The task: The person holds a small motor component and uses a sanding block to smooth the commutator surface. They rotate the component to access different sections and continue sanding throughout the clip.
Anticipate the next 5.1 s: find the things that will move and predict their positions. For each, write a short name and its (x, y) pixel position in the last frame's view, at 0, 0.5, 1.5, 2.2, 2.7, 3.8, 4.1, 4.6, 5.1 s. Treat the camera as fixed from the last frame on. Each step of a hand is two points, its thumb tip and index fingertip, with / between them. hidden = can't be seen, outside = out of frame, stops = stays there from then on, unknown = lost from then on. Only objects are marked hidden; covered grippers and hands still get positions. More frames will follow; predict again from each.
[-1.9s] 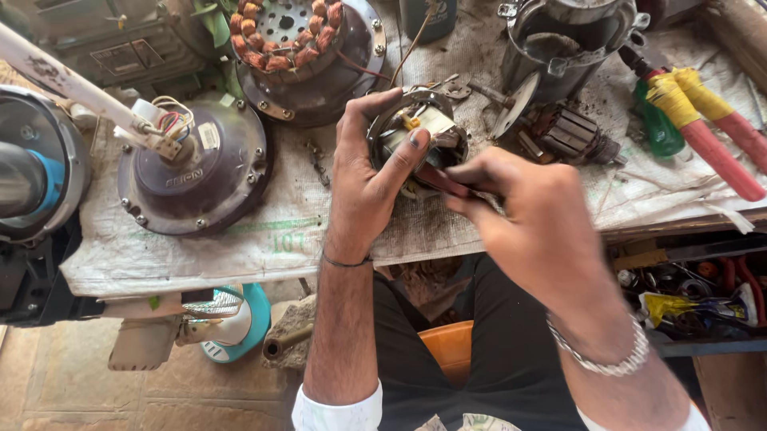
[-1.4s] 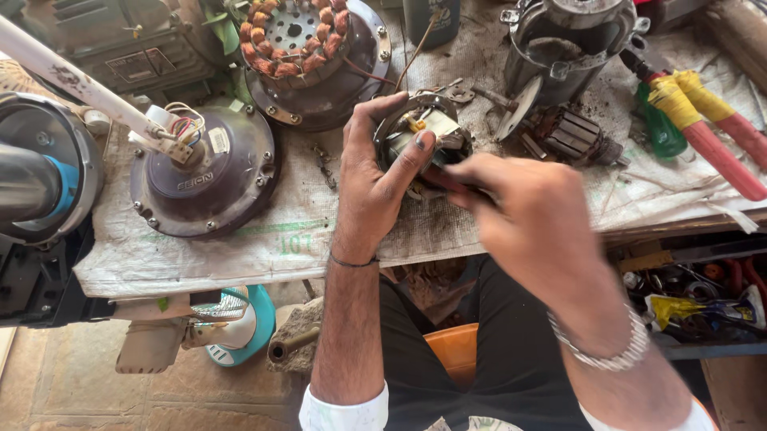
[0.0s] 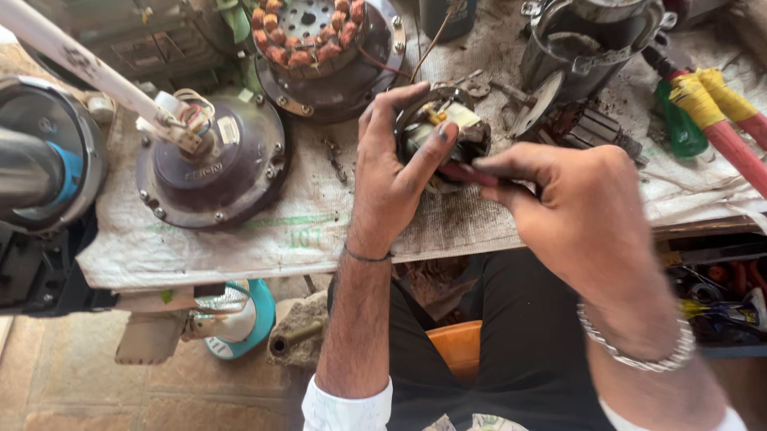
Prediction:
small motor component with cream insulation: (442, 134) (440, 131) (440, 130) (442, 128) (441, 131) (436, 132) (438, 129) (445, 129) (451, 121)
reddish-brown sanding block: (470, 175) (463, 172) (455, 172) (454, 174) (455, 171) (460, 162) (464, 160) (470, 156) (477, 152)
left hand: (453, 130)/(424, 85) (449, 131)/(419, 89) (449, 135)/(418, 90) (451, 130)/(418, 90) (452, 136)/(419, 88) (453, 132)/(420, 92) (456, 129)/(421, 82) (469, 125)/(436, 78) (479, 117)/(442, 74)
right hand: (478, 174)/(461, 157) (468, 184)/(463, 164) (469, 178)/(455, 151) (460, 174)/(443, 159) (488, 190)/(472, 186) (498, 189)/(477, 176) (484, 179)/(475, 166) (497, 180)/(474, 164) (485, 183)/(468, 154)

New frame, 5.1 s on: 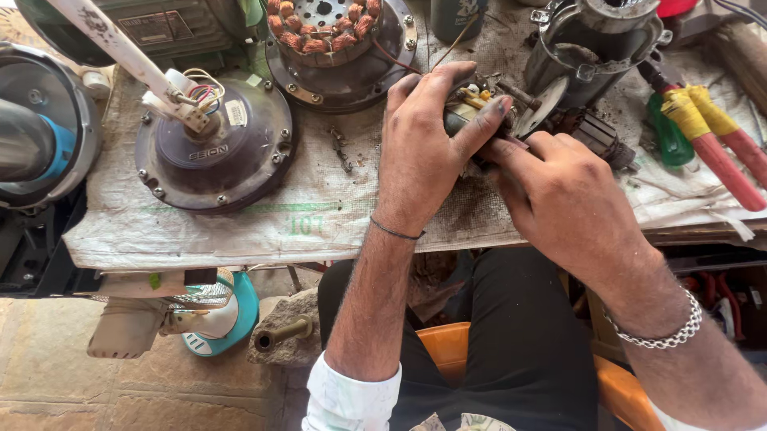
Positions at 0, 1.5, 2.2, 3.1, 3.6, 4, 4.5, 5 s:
right hand: (506, 178)/(491, 148) (508, 162)/(512, 135) (496, 155)/(497, 142) (492, 152)/(498, 140) (493, 159)/(493, 147) (493, 156)/(488, 147) (502, 161)/(506, 143) (496, 157)/(503, 133)

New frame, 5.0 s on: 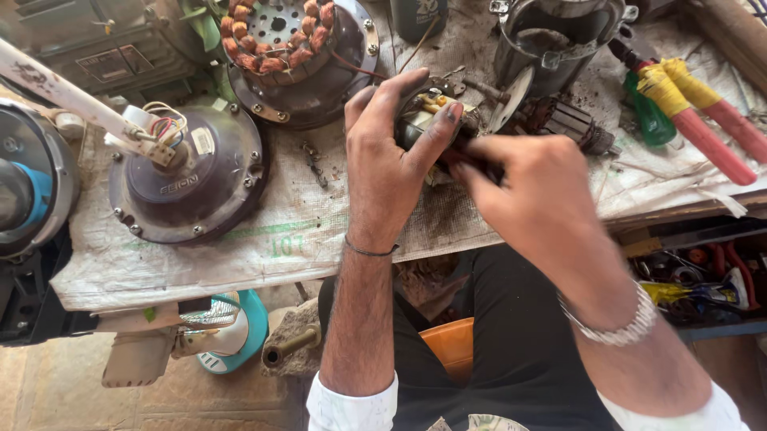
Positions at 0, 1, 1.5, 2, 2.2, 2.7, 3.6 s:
left hand: (462, 110)/(422, 72) (453, 109)/(419, 74) (453, 114)/(418, 76) (450, 112)/(415, 72) (449, 116)/(414, 77) stops
right hand: (458, 163)/(463, 137) (454, 165)/(453, 156) (459, 163)/(458, 154) (460, 168)/(465, 145) (459, 166)/(465, 144) (447, 163)/(456, 144) (462, 173)/(456, 172)

